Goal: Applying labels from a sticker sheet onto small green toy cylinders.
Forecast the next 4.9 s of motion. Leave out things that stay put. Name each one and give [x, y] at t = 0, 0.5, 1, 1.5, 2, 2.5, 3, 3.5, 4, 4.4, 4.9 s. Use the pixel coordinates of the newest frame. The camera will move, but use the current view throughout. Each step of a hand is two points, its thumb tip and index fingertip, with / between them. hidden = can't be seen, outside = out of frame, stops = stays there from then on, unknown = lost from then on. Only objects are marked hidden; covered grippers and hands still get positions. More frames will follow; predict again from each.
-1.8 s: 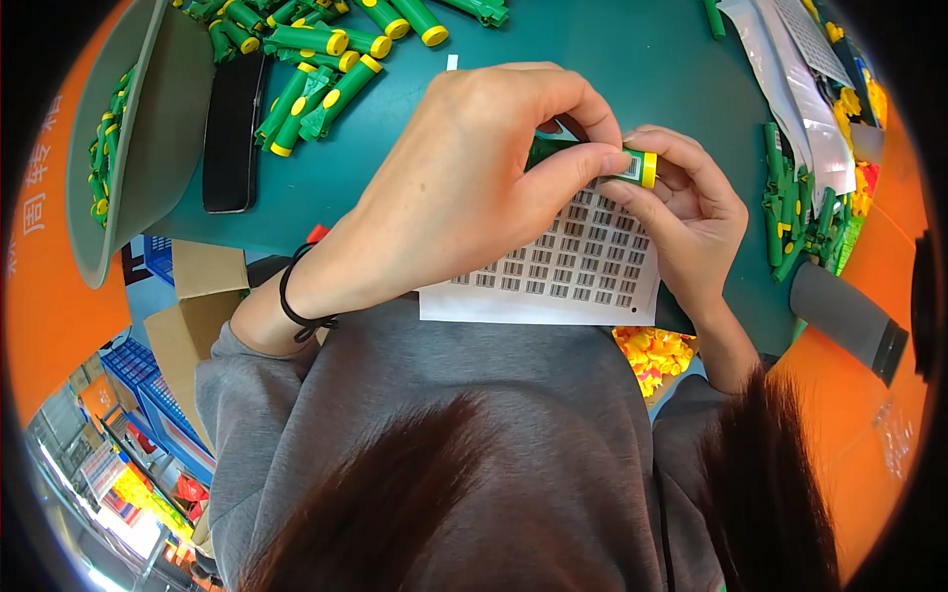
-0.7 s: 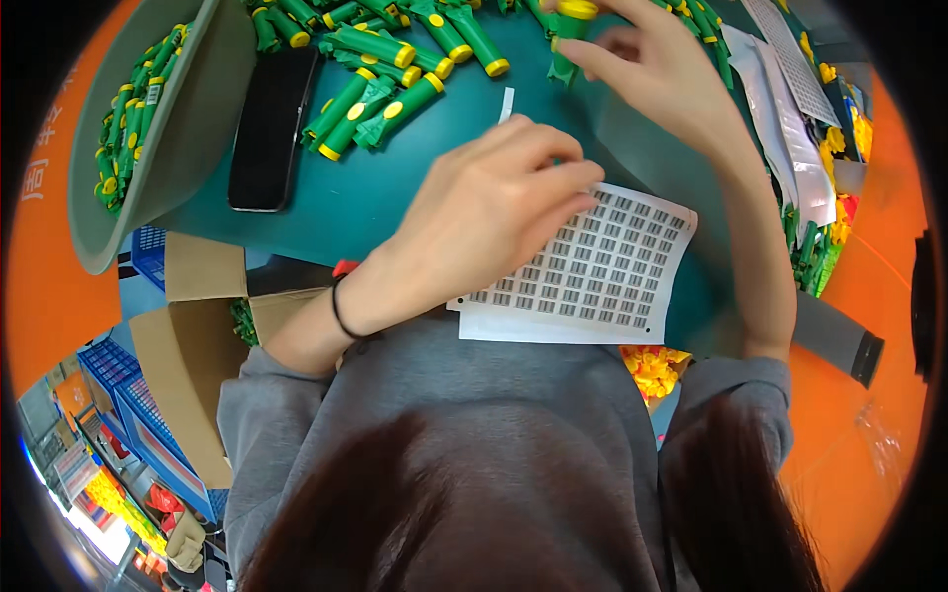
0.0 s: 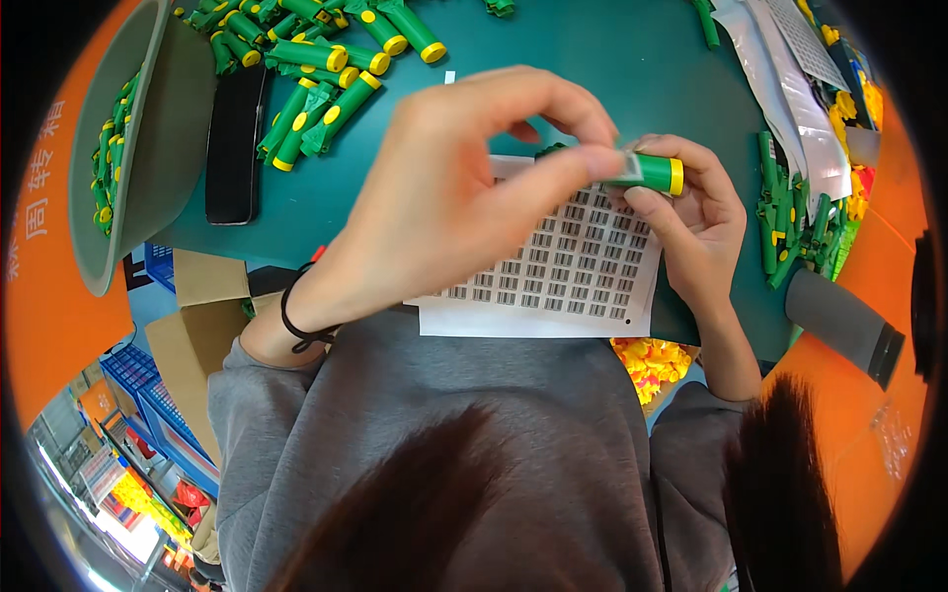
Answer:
barcode sticker sheet: [545, 252] [545, 252] [545, 252] [545, 252] [545, 252] [521, 273] [535, 224] stops
green toy cylinder with yellow cap: [622, 169] [610, 176] [600, 181] [623, 215] [74, 154] hidden hidden hidden hidden hidden hidden
green toy cylinder with yellow cap: hidden hidden hidden hidden hidden outside [575, 193] [566, 181] [566, 191] [569, 186] [146, 73]
small barcode label: [630, 164] [642, 184] [647, 204] [652, 223] hidden hidden hidden hidden hidden hidden hidden
small barcode label: hidden hidden hidden hidden hidden hidden hidden [570, 113] [594, 192] [599, 186] hidden
left hand: [584, 153]/[583, 137] [609, 179]/[606, 156] [624, 177]/[614, 154] [637, 236]/[631, 221] [96, 168]/[97, 151] [486, 233]/[481, 189] [549, 146]/[567, 116] [553, 128]/[547, 121] [578, 189]/[568, 178] [588, 186]/[574, 169] [141, 89]/[184, 68]
right hand: [632, 196]/[642, 138] [621, 207]/[632, 149] [618, 211]/[625, 154] [770, 141]/[616, 4] [427, 5]/outside [563, 33]/[556, 7] [612, 208]/[604, 165] [606, 203]/[602, 158] [592, 219]/[598, 171] [597, 213]/[603, 164] [568, 40]/[578, 5]

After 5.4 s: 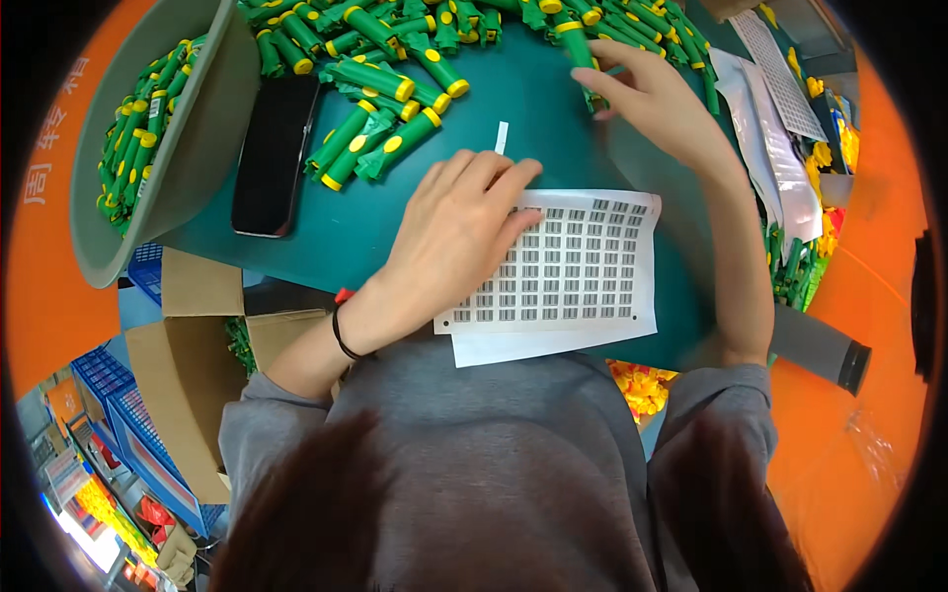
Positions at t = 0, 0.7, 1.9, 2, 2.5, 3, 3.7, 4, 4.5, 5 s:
barcode sticker sheet: [548, 263] [572, 238] [607, 274] [607, 274] [607, 274] [607, 274] [607, 274] [607, 274] [607, 274] [579, 230]
green toy cylinder with yellow cap: [582, 62] [645, 235] [625, 240] [624, 241] [619, 236] [615, 241] [615, 245] [549, 143] hidden hidden
green toy cylinder with yellow cap: hidden hidden hidden hidden hidden hidden hidden [633, 38] [618, 42] [732, 194]
left hand: [531, 217]/[534, 166] [623, 186]/[628, 175] [628, 238]/[623, 225] [629, 239]/[622, 227] [626, 237]/[622, 229] [627, 240]/[619, 231] [634, 261]/[619, 258] [531, 155]/[546, 148] [578, 203]/[596, 175] [631, 190]/[634, 178]
right hand: [576, 81]/[571, 53] [642, 252]/[648, 222] [626, 267]/[641, 222] [626, 267]/[642, 222] [631, 260]/[641, 224] [625, 263]/[635, 225] [626, 276]/[640, 234] [658, 201]/[662, 158] [613, 54]/[629, 41] [713, 207]/[705, 172]

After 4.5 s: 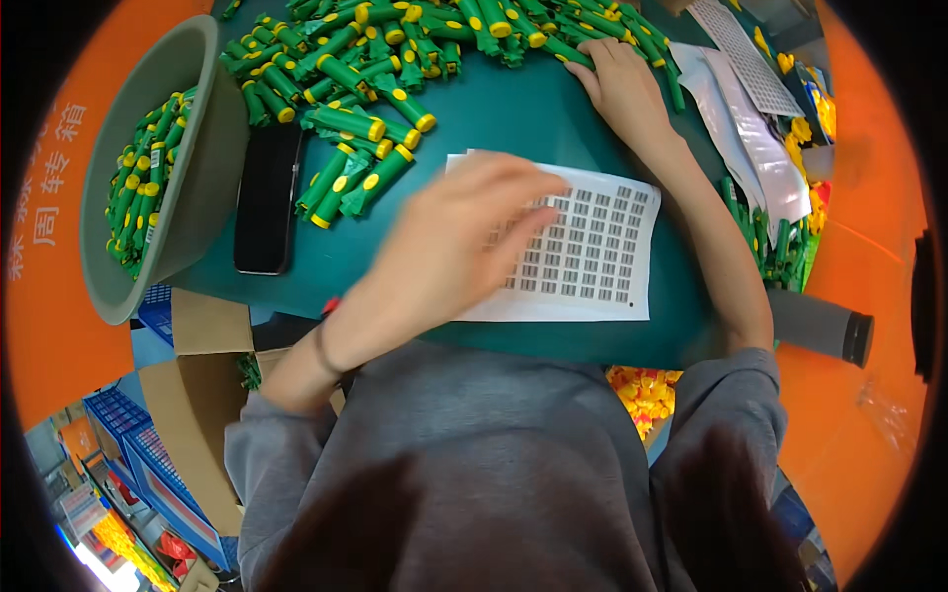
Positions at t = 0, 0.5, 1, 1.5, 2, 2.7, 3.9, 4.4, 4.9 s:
barcode sticker sheet: [555, 240] [554, 243] [582, 271] stops
green toy cylinder with yellow cap: [567, 53] [687, 182] [646, 208] [618, 227] [628, 228] [112, 164] hidden hidden hidden
small barcode label: hidden hidden [607, 153] [629, 236] [634, 233] hidden hidden hidden hidden
small barcode label: hidden hidden hidden hidden hidden hidden [631, 157] [648, 233] [646, 234]
left hand: [539, 216]/[553, 187] [600, 196]/[602, 185] [593, 156]/[589, 151] [611, 233]/[604, 221] [618, 234]/[608, 218] [97, 150]/[100, 138] [614, 156]/[611, 154] [626, 233]/[623, 222] [625, 233]/[619, 219]
right hand: [571, 66]/[585, 50] [684, 200]/[673, 167] [639, 240]/[646, 200] [619, 255]/[626, 214] [623, 257]/[629, 214] [672, 64]/[678, 55] [649, 243]/[659, 199] [635, 253]/[644, 209] [634, 254]/[641, 212]

